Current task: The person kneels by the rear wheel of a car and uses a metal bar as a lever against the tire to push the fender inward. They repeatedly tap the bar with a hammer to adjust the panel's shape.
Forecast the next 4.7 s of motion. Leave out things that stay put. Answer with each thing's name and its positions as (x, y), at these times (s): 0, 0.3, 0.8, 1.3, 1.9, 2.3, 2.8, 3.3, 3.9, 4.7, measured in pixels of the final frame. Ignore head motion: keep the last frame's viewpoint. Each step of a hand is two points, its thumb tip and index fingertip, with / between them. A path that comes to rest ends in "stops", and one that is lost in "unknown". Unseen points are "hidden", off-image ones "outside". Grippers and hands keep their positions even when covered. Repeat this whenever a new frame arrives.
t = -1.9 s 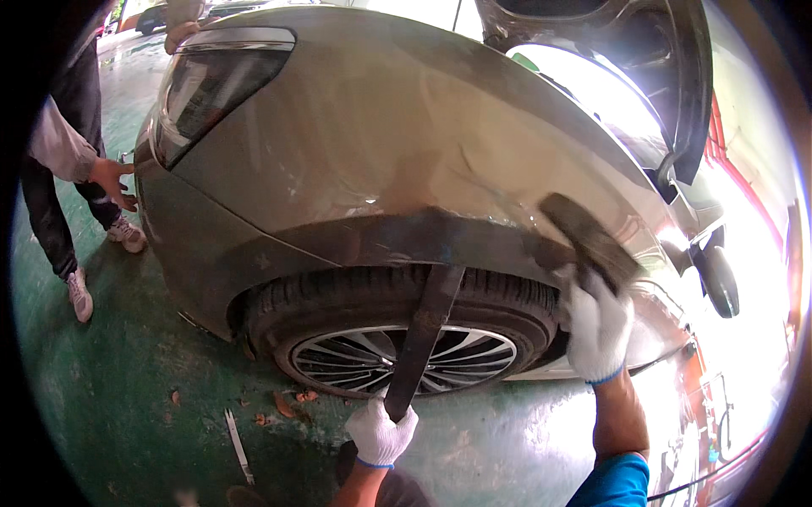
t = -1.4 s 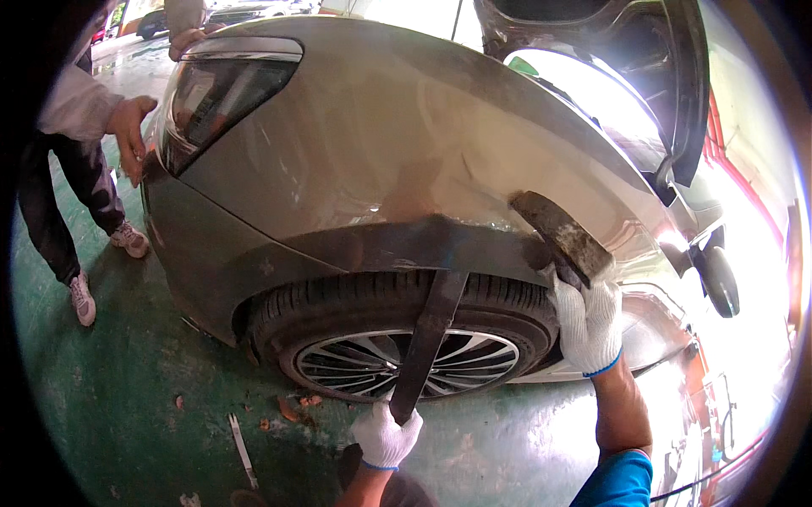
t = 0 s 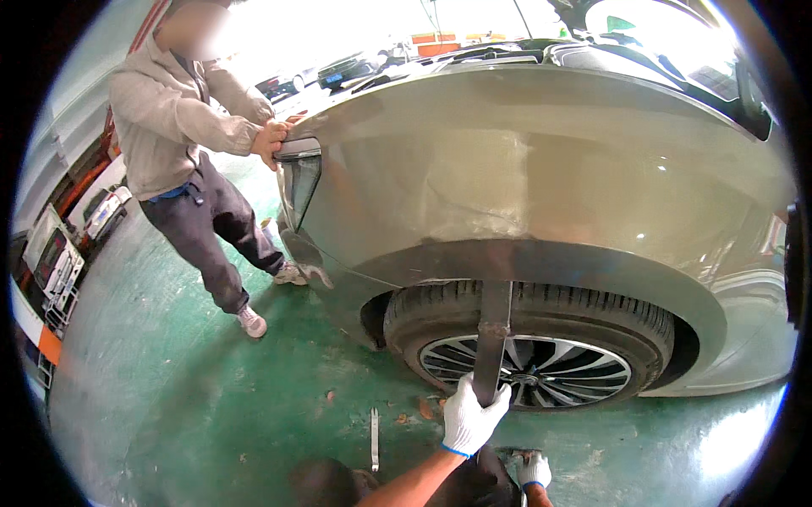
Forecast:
long flat metal pry bar: (491, 346) (483, 349) (478, 352) (478, 351) stops
left hand: (507, 390)/(484, 386) (509, 370)/(490, 367) (497, 376)/(480, 372) (498, 375)/(481, 370) (486, 371)/(470, 368) (486, 374)/(471, 371) (489, 372)/(473, 370) (487, 368)/(472, 366) (483, 373)/(469, 367) (488, 367)/(468, 369)
right hand: (516, 462)/(530, 457) (450, 467)/(444, 456) (436, 454)/(436, 454) (436, 454)/(436, 456) (426, 436)/(425, 431) (427, 451)/(426, 444) (428, 449)/(427, 440) (431, 439)/(428, 427) (420, 444)/(419, 438) (432, 447)/(427, 438)

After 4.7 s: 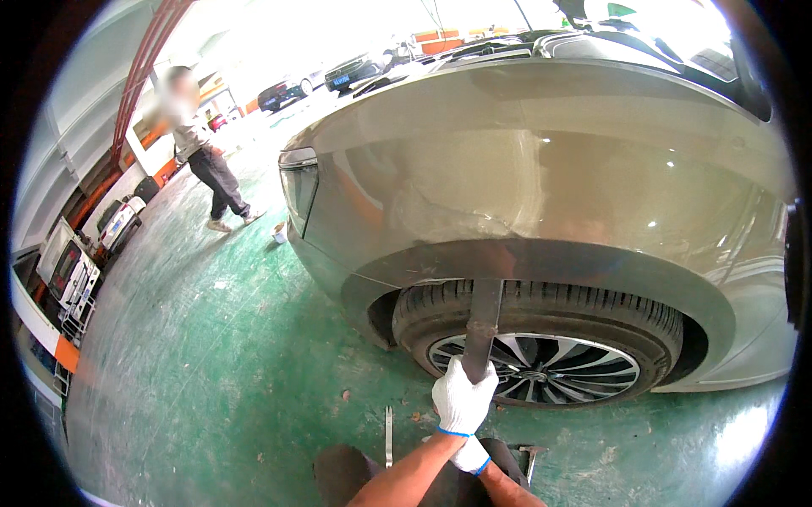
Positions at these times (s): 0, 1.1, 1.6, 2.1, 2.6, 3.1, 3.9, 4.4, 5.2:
long flat metal pry bar: (478, 346) (477, 346) (473, 346) (471, 345) (477, 342) (490, 340) (506, 342) stops
worn steel hammer: (530, 460) (530, 460) (530, 460) (530, 460) (527, 455) (543, 454) (675, 230) (653, 238) (663, 244)
left hand: (491, 365)/(472, 367) (481, 382)/(465, 379) (479, 380)/(462, 378) (477, 374)/(461, 371) (476, 374)/(461, 370) (483, 377)/(467, 371) stops
right hand: (439, 444)/(435, 435) (431, 446)/(428, 428) (427, 446)/(424, 426) (427, 440)/(422, 419) (517, 451)/(534, 449) (536, 462)/(545, 457) (582, 274)/(594, 240) (583, 285)/(589, 244) (565, 265)/(573, 239)

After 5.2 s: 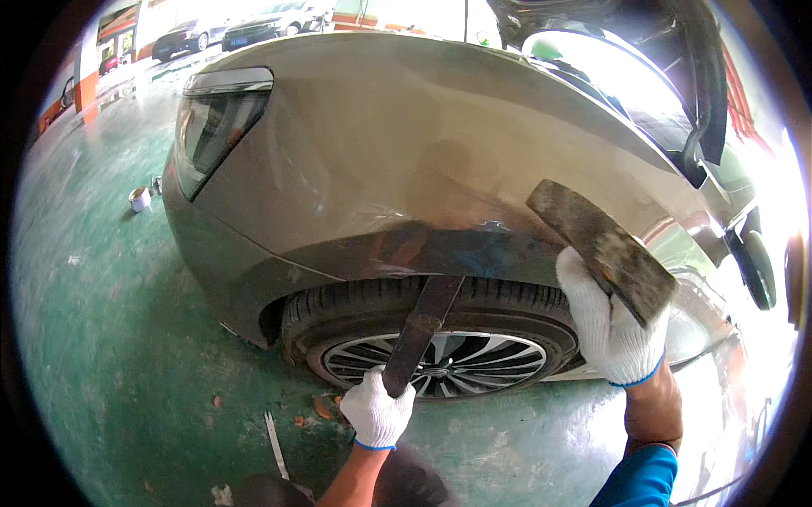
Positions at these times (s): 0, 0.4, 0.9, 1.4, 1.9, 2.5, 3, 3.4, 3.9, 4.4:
worn steel hammer: (601, 256) (592, 229) (590, 219) (551, 233) (551, 229) (556, 232) (561, 243) (542, 252) stops
right hand: (562, 266)/(568, 244) (564, 248)/(573, 215) (574, 238)/(572, 230) (550, 271)/(550, 241) (545, 271)/(556, 241) (546, 257)/(551, 228) (548, 258)/(557, 242) (539, 272)/(553, 254) (542, 277)/(554, 259) (543, 277)/(553, 249)

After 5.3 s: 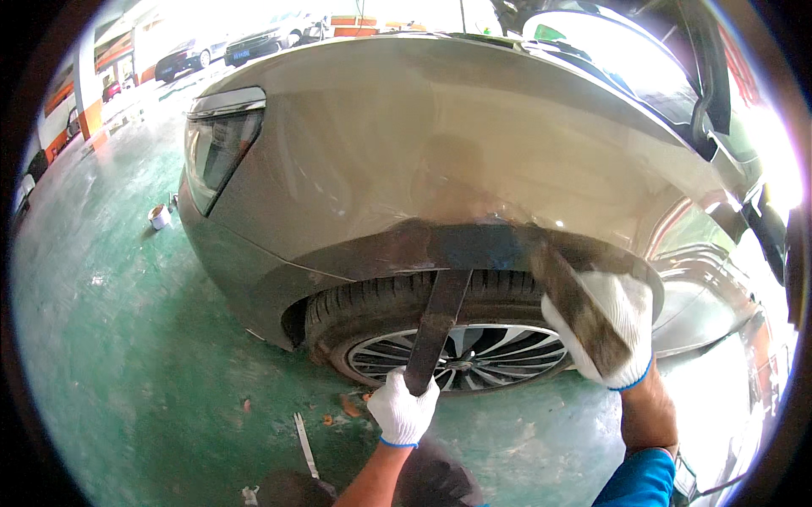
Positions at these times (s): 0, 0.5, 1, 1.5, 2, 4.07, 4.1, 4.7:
long flat metal pry bar: (433, 337) (408, 336) (405, 337) (420, 337) stops
worn steel hammer: (580, 309) (469, 442) (475, 453) stops
left hand: (429, 375)/(410, 374) (426, 373)/(397, 372) (433, 376)/(396, 375) (448, 358)/(429, 358) (455, 353)/(439, 357) (452, 347)/(434, 349) stops
right hand: (557, 313)/(564, 297) (467, 452)/(474, 451) (384, 461)/(379, 433) (382, 447)/(381, 449) (396, 447)/(395, 446) (397, 448)/(398, 448) (397, 449)/(399, 449) (405, 443)/(404, 436)

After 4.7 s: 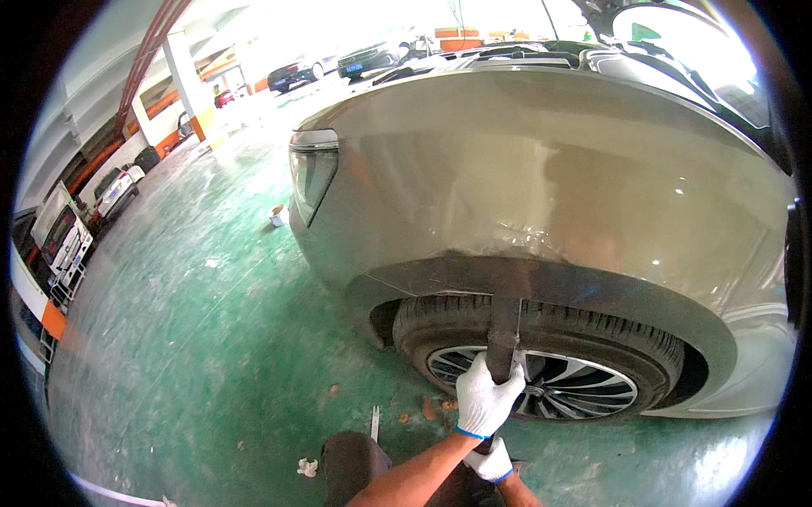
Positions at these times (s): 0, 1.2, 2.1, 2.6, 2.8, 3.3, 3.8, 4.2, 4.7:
long flat metal pry bar: (501, 354) (503, 349) (526, 346) (540, 353) stops
worn steel hammer: (518, 470) (518, 470) (566, 460) (691, 237) (677, 222) (670, 238) (673, 252) (628, 232) (621, 226)
left hand: (519, 367)/(504, 363) (509, 393)/(491, 393) (514, 397)/(496, 394) (522, 402)/(505, 399) stops
right hand: (461, 451)/(463, 444) (456, 455)/(458, 437) (547, 484)/(550, 482) (624, 295)/(635, 276) (616, 278)/(625, 247) (619, 295)/(630, 246) (626, 295)/(631, 263) (607, 290)/(611, 253) (603, 277)/(616, 246)

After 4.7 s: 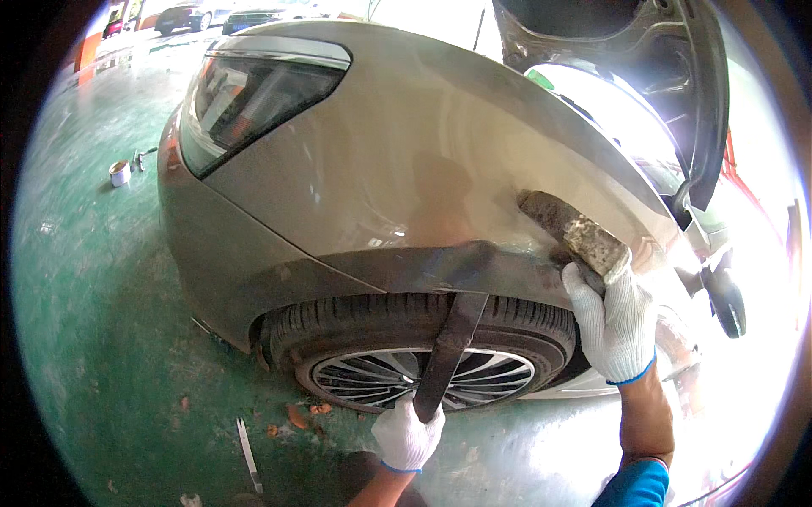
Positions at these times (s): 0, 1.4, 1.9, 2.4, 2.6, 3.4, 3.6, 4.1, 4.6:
long flat metal pry bar: (448, 354) (422, 348) (406, 347) (389, 338) (391, 338) (387, 346) (385, 350) (383, 345) (380, 345)
worn steel hammer: (576, 246) (433, 455) (428, 480) stops
left hand: (440, 404)/(420, 399) (431, 396)/(406, 392) (435, 394)/(401, 393) (432, 352)/(406, 348) (432, 352)/(408, 348) (432, 352)/(411, 350) (431, 353)/(411, 350) (418, 360)/(398, 358) (416, 361)/(394, 359)
right hand: (574, 285)/(583, 262) (431, 470)/(440, 468) (371, 467)/(365, 449) (336, 461)/(331, 459) (340, 462)/(335, 459) (339, 462)/(335, 459) (338, 456)/(333, 453) (335, 460)/(331, 457) (328, 454)/(325, 455)

